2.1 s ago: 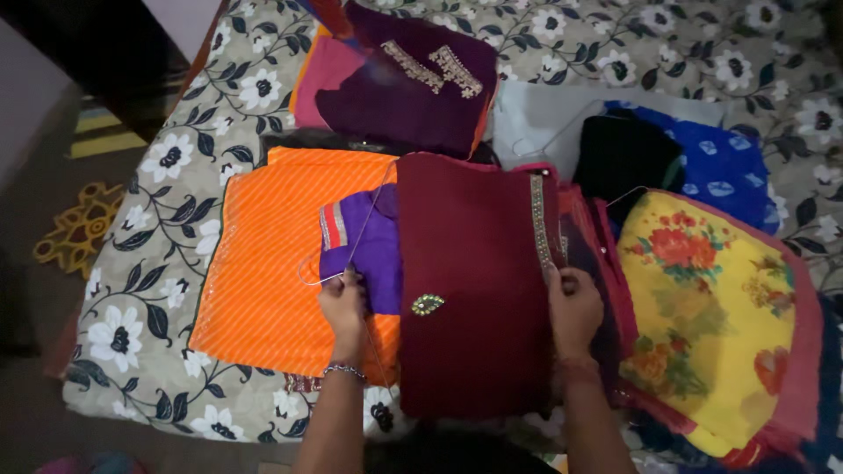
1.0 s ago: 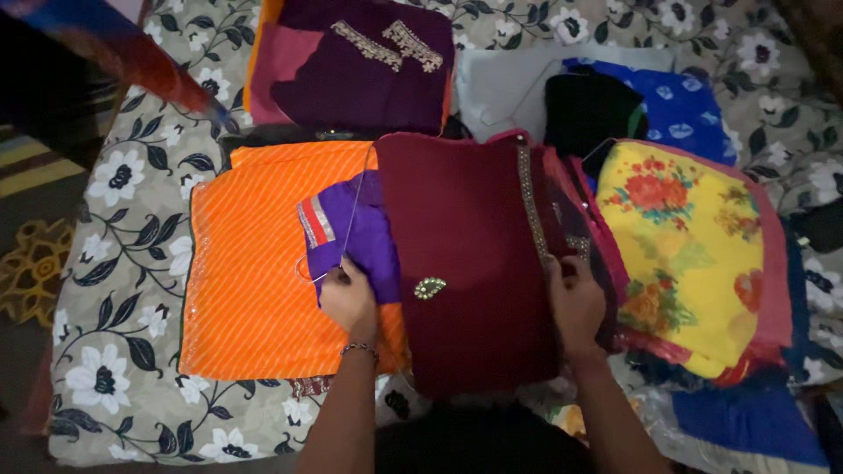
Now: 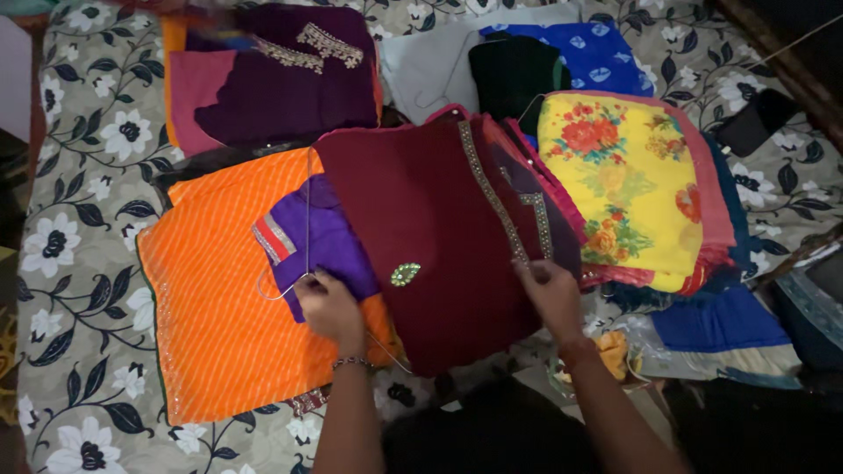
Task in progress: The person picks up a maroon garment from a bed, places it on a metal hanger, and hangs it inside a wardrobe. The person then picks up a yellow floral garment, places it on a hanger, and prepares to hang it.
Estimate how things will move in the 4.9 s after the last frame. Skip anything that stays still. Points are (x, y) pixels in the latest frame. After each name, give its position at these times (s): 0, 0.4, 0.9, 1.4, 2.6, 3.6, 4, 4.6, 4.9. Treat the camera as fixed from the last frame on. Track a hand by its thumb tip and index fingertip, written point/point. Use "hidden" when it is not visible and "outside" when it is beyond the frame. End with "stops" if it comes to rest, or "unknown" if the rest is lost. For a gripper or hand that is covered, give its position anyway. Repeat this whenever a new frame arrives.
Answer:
maroon embroidered garment: (441, 244) (434, 236) (417, 223) (408, 220) (390, 225) (398, 232) (408, 229) (417, 232) (415, 230)
metal wire hanger: (311, 267) (304, 260) (295, 248) stops
left hand: (319, 270)/(314, 278) (333, 256)/(293, 263) (388, 232)/(332, 227) (382, 233)/(349, 208) (376, 214)/(343, 186) (382, 217)/(354, 191) stops
right hand: (521, 269)/(528, 273) (525, 253)/(527, 257) (501, 221)/(508, 223) (488, 190)/(493, 191) (455, 154)/(459, 160) (457, 123)/(455, 127) (451, 154)/(459, 166) (475, 211)/(485, 212) (494, 224)/(505, 237)

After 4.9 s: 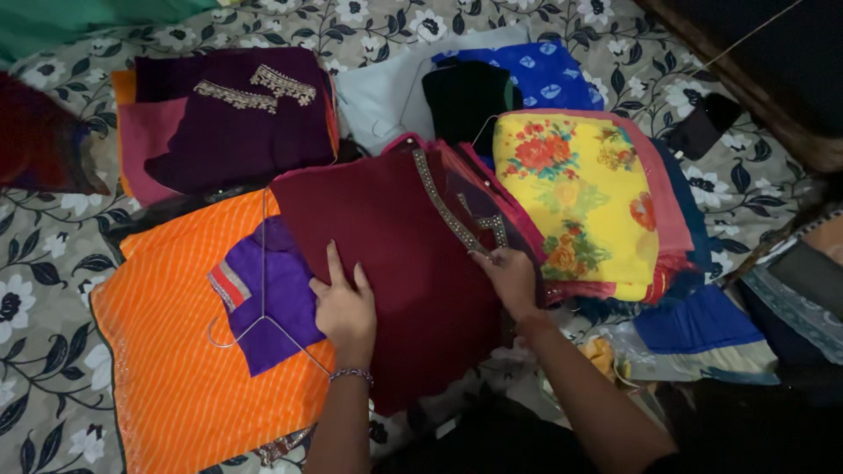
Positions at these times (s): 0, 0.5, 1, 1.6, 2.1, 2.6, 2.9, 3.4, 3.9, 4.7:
left hand: (359, 266)/(327, 243) (357, 263)/(324, 241) (358, 264)/(324, 242) (359, 263)/(325, 242) (359, 262)/(326, 240) (357, 261)/(325, 238) (357, 260)/(328, 239) (359, 262)/(330, 238) (361, 261)/(332, 238) (303, 302)/(243, 306)
right hand: (473, 254)/(486, 264) (489, 269)/(500, 291) (503, 275)/(512, 294) (478, 257)/(483, 263) (472, 243)/(476, 246) (456, 215)/(463, 218) (450, 202)/(456, 203) (439, 200)/(444, 199) (430, 221)/(445, 199) (407, 255)/(420, 230)

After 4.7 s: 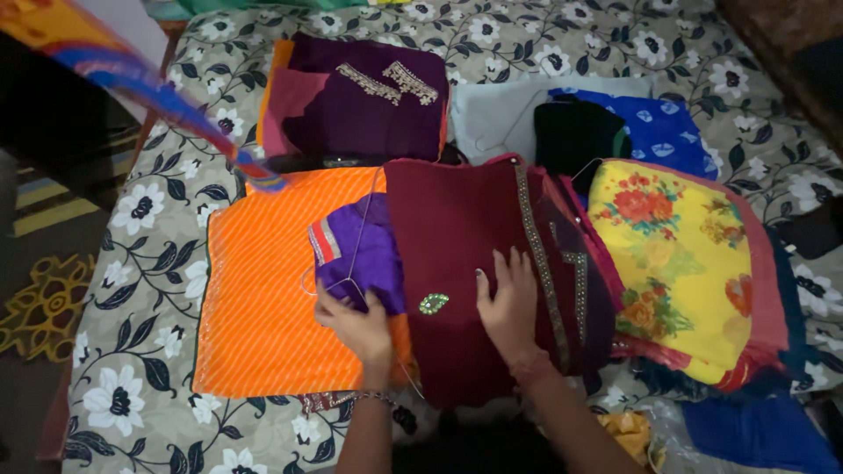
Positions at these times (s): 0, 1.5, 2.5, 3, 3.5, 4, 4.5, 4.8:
maroon embroidered garment: (472, 283) (509, 308) (701, 312) (756, 307) (761, 310) (815, 346) (780, 346) (740, 341)
metal wire hanger: (350, 279) (431, 282) outside outside outside hidden outside outside
left hand: (370, 295)/(317, 283) (428, 281)/(419, 271) (546, 292)/(532, 274) (546, 236)/(556, 217) (532, 255)/(533, 240) (575, 186)/(516, 149) (556, 60)/(546, 73) (527, 70)/(525, 84)
right hand: (481, 275)/(499, 253) (436, 308)/(424, 285) outside/(801, 138) outside outside outside outside outside

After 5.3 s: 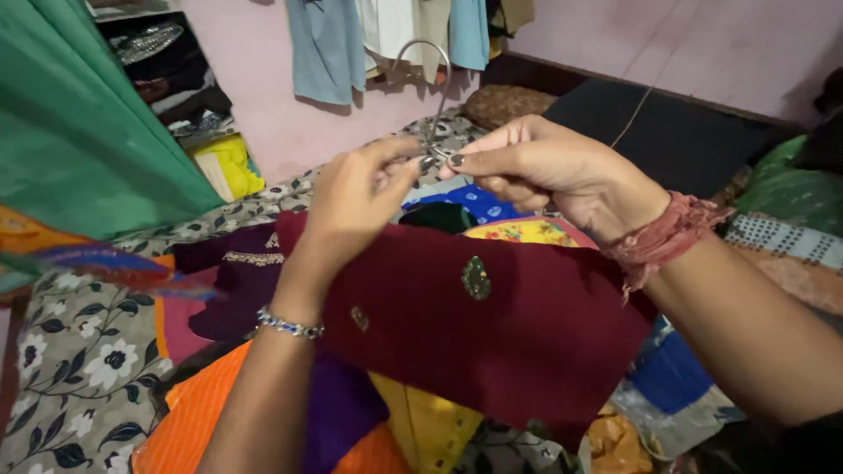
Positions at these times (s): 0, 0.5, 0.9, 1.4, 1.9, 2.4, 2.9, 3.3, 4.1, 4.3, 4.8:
maroon embroidered garment: (474, 319) (437, 307) (448, 264) (471, 250) (523, 255) (585, 283) (667, 399) outside outside outside outside
metal wire hanger: (432, 150) (445, 138) (449, 88) (449, 80) (516, 75) (589, 83) (756, 149) outside outside outside hidden
left hand: (414, 167)/(410, 141) (433, 149)/(427, 139) (440, 99)/(427, 94) (441, 90)/(432, 88) (511, 88)/(500, 88) (580, 97)/(569, 91) (744, 164)/(740, 152) outside outside outside unknown
right hand: (465, 166)/(450, 178) (540, 144)/(531, 140) (577, 178)/(591, 156) (585, 183)/(585, 185) (642, 193)/(653, 188) (749, 208)/(745, 217) outside outside outside unknown

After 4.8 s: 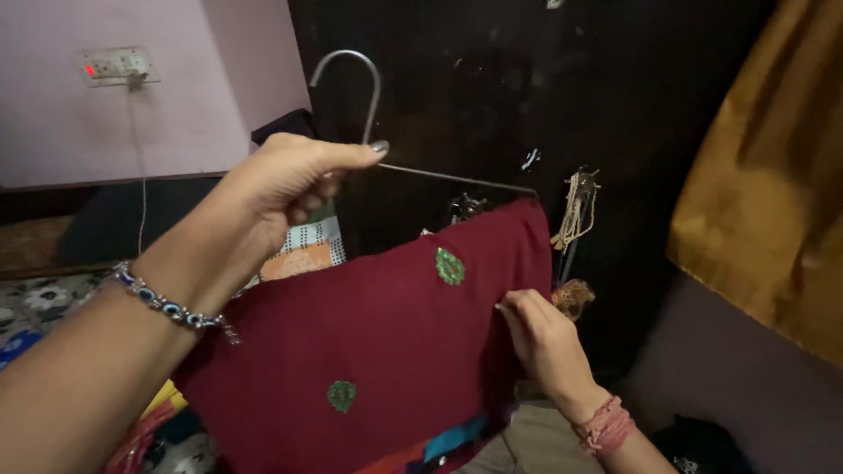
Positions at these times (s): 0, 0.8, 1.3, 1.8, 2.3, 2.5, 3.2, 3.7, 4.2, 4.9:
maroon embroidered garment: (382, 345) (343, 344) (389, 331) (416, 344) (337, 353) (338, 371) (326, 398) (380, 410) (369, 376) (349, 372)
metal wire hanger: (371, 161) (325, 138) (272, 155) (278, 155) (317, 174) (323, 187) (301, 228) (333, 235) (334, 214) (307, 204)
left hand: (379, 153)/(342, 176) (323, 124)/(292, 143) (268, 143)/(246, 160) (275, 143)/(253, 165) (315, 168)/(288, 184) (319, 178)/(290, 196) (330, 204)/(261, 240) (346, 197)/(322, 230) (365, 154)/(349, 185) (341, 145)/(323, 183)
right hand: (499, 308)/(505, 295) (448, 354)/(429, 352) (537, 224)/(523, 227) (584, 274)/(563, 273) (474, 336)/(478, 330) (422, 361)/(433, 320) (383, 285)/(379, 300) (346, 268)/(350, 293) (452, 304)/(440, 317) (402, 323)/(382, 332)

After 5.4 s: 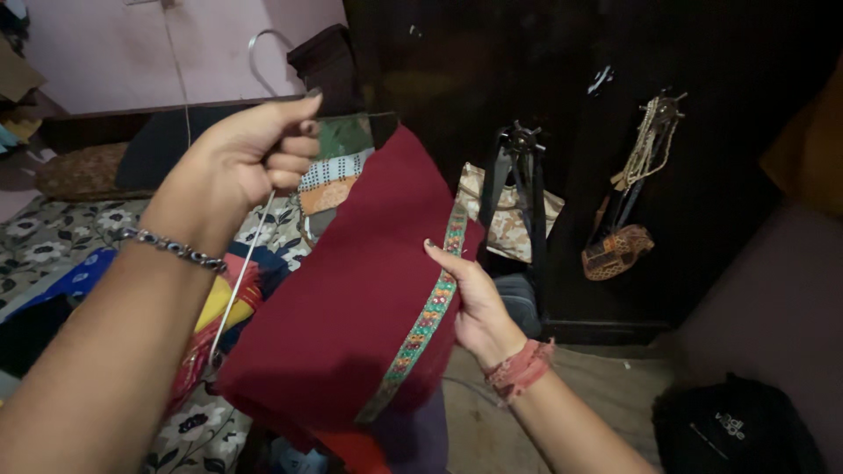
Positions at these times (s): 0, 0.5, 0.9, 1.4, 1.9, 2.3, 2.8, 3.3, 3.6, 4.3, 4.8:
maroon embroidered garment: (362, 296) (386, 280) (328, 290) (348, 309) (380, 289) (343, 301) (340, 289) (326, 290) (313, 293) (339, 306) (347, 308)
metal wire hanger: (292, 145) (277, 134) (274, 126) (275, 128) (276, 130) (277, 126) (256, 129) (235, 140) (237, 138) (289, 121) (306, 114)
left hand: (319, 95)/(301, 126) (307, 123)/(284, 128) (305, 115)/(281, 122) (300, 116)/(278, 130) (303, 122)/(284, 136) (304, 108)/(288, 125) (276, 108)/(256, 117) (254, 109)/(241, 118) (253, 111)/(241, 123) (306, 107)/(281, 120) (325, 102)/(300, 121)
right hand: (429, 241)/(413, 241) (492, 225)/(475, 212) (447, 305)/(457, 301) (482, 240)/(477, 238) (564, 244)/(559, 237) (442, 309)/(437, 331) (417, 327)/(414, 331) (402, 350)/(398, 351) (396, 328)/(392, 346) (451, 284)/(435, 289) (510, 249)/(494, 242)

